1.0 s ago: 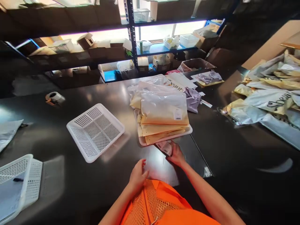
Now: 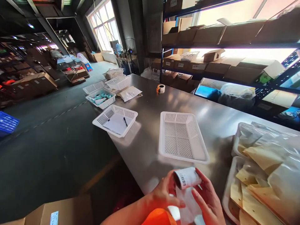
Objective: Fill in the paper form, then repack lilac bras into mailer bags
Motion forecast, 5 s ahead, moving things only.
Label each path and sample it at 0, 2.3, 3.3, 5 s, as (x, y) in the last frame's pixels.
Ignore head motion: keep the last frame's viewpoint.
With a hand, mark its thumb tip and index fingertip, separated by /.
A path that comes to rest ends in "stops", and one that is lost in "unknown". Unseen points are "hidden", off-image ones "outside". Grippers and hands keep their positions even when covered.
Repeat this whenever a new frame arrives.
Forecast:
bunch of white and yellow mailer bags: (279, 191) outside outside outside

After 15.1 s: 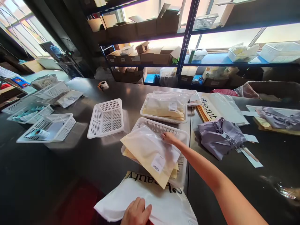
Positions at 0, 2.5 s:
bunch of white and yellow mailer bags: (148, 200) (139, 191)
left hand: (150, 210)/(150, 209) (133, 210)/(137, 210)
right hand: (160, 138)/(164, 140) (150, 215)/(147, 205)

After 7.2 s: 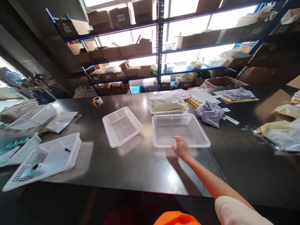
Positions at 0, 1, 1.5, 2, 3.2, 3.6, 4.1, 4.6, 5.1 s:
white perforated plastic basket: (180, 131) (167, 121) (144, 140) (181, 152) hidden (196, 127) stops
white perforated plastic basket: (169, 106) (169, 106) (169, 106) (169, 106) hidden (135, 155) (154, 157) stops
bunch of white and yellow mailer bags: (168, 101) (168, 101) (168, 101) (168, 101) hidden (135, 145) (151, 153) (154, 156) (157, 155)
right hand: (170, 151)/(167, 144) (184, 136)/(179, 138) (168, 151)/(171, 145) (212, 160)/(209, 157) unknown

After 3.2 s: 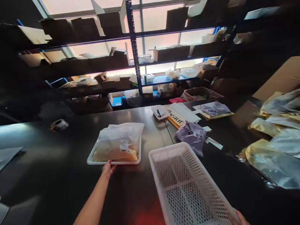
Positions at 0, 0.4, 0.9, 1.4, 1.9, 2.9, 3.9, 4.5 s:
bunch of white and yellow mailer bags: hidden (81, 219) outside outside outside outside outside outside

